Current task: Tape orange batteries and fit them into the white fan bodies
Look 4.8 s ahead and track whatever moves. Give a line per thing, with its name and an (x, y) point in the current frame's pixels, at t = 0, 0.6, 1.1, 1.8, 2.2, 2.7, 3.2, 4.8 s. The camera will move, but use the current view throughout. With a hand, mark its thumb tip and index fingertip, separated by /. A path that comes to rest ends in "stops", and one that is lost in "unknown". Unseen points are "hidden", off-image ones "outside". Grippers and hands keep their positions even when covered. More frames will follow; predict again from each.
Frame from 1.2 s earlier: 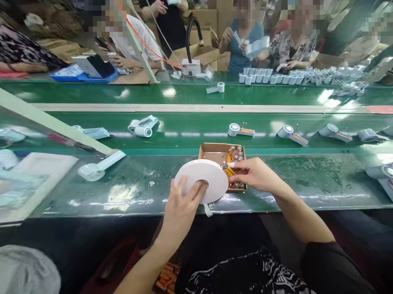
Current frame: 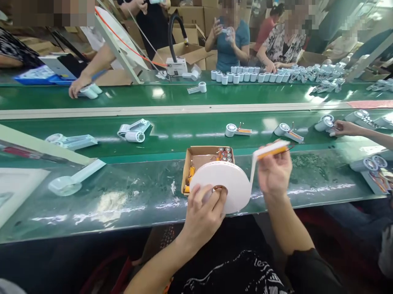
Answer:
white tape roll: (220, 187) (241, 200) (219, 170) (219, 170) (219, 170) (219, 170) (219, 170) (163, 189)
orange battery: (273, 151) (297, 130) (285, 147) (274, 162) (254, 136) (234, 127) (238, 131) (255, 128)
white fan body: (133, 127) (133, 127) (133, 127) (186, 129) (216, 130) (222, 132) (227, 134) (247, 127)
left hand: (219, 198)/(224, 187) (225, 198)/(236, 190) (172, 145)/(170, 139) unknown
right hand: (265, 156)/(275, 146) (285, 133)/(292, 126) unknown

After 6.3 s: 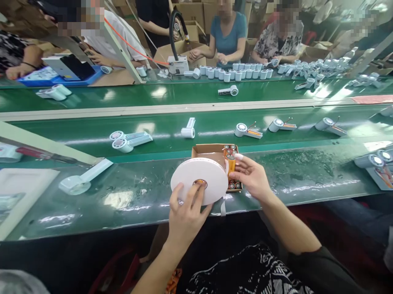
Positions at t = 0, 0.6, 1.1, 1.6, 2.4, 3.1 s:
white tape roll: (199, 181) (225, 163) (217, 165) stops
orange battery: (232, 167) (281, 152) (275, 151) (271, 151) (215, 119) (217, 125)
white fan body: (189, 129) (189, 129) (184, 128) (201, 129) (210, 130) (213, 130)
left hand: (205, 198)/(207, 183) (230, 189)/(229, 165) (197, 131)/(190, 125) (194, 139)/(198, 133) (200, 137)/(207, 139) (212, 134)/(213, 134)
right hand: (227, 177)/(231, 156) (278, 155)/(291, 145) unknown

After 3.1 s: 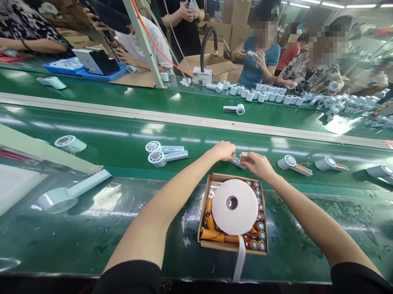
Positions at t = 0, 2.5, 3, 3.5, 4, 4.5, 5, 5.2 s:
white tape roll: (235, 207) hidden hidden hidden (181, 230) (199, 228) (204, 224) (211, 225)
orange battery: (244, 158) (326, 209) stops
orange battery: hidden hidden hidden hidden (240, 189) (265, 246) (256, 249) (264, 242)
white fan body: (235, 159) (321, 208) stops

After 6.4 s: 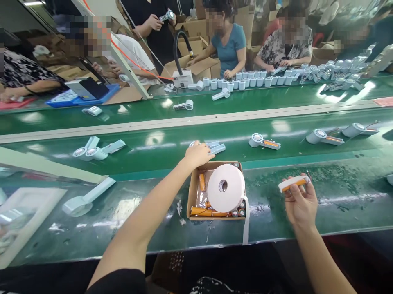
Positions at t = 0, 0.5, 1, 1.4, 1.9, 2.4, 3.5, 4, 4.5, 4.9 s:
white tape roll: (225, 188) (225, 188) (225, 188) (225, 188) (225, 188) (218, 185) (175, 202) (179, 203) (195, 201) (221, 213)
orange battery: (294, 184) (281, 143) (241, 127) (238, 134) (249, 134) (266, 135) stops
orange battery: hidden hidden hidden hidden hidden hidden (197, 187) (203, 215) (244, 198) (307, 172)
white fan body: (205, 145) (235, 131) (232, 131) (233, 133) (234, 131) (258, 132) stops
left hand: (212, 155)/(209, 155) (222, 139)/(227, 140) (230, 135)/(230, 135) (234, 130)/(234, 131) (233, 149)/(233, 144) (226, 211)/(222, 190) (175, 223)/(177, 212) (182, 220)/(186, 208) (204, 216)/(208, 202) (232, 228)/(229, 210)
right hand: (291, 183)/(299, 175) (278, 148)/(285, 140) (239, 131)/(240, 130) (238, 137)/(239, 137) (236, 137)/(237, 138) (243, 166)/(236, 171) (209, 183)/(206, 177) (210, 216)/(223, 216) (233, 198)/(235, 187) (294, 170)/(293, 161)

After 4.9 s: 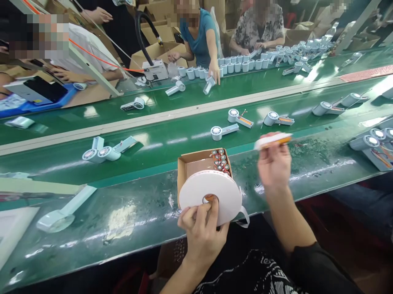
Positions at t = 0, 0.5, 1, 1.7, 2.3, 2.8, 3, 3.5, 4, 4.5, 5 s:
white tape roll: (210, 197) (215, 178) (215, 178) (215, 178) (215, 174) (158, 193) (160, 199) (166, 213) (167, 213) (177, 204) (172, 205)
orange battery: (274, 141) (273, 159) (239, 122) (234, 133) (234, 134) (214, 148) stops
orange battery: hidden hidden hidden hidden hidden hidden hidden hidden (200, 172) (205, 184) (205, 192)
white fan body: (223, 131) (229, 128) (229, 137) (231, 134) (233, 130) (263, 122) stops
left hand: (221, 207)/(216, 192) (231, 133)/(228, 131) (228, 133)/(227, 132) (242, 129)/(237, 127) (223, 200)/(213, 177) (176, 208)/(165, 200) unknown
right hand: (267, 144)/(268, 137) (276, 166)/(283, 157) (244, 129)/(251, 121) (237, 139)/(235, 137) (234, 133)/(239, 133) (215, 269)/(230, 268) (207, 227)/(209, 222) (204, 199)/(202, 190) (200, 178)/(194, 171) (206, 194)/(217, 183) (207, 204)/(207, 186)

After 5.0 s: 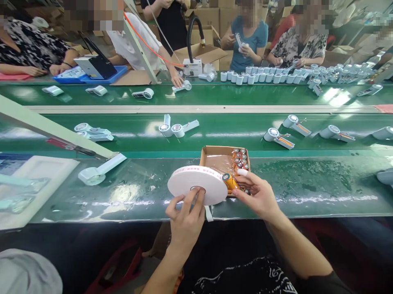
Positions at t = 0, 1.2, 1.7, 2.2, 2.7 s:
white tape roll: (197, 185) (256, 198) (239, 169) stops
orange battery: (230, 181) (307, 152) (296, 165) (274, 140) (231, 123)
white fan body: (183, 128) (183, 128) (183, 128) (218, 130) (220, 129)
left hand: (197, 200)/(205, 187) (255, 209)/(254, 196) (213, 136)/(211, 134) (210, 135)/(216, 134) (220, 130)/(219, 131)
right hand: (231, 191)/(232, 176) (303, 152)/(306, 147) (292, 168)/(301, 160) (272, 144)/(279, 133) (230, 127)/(228, 122)

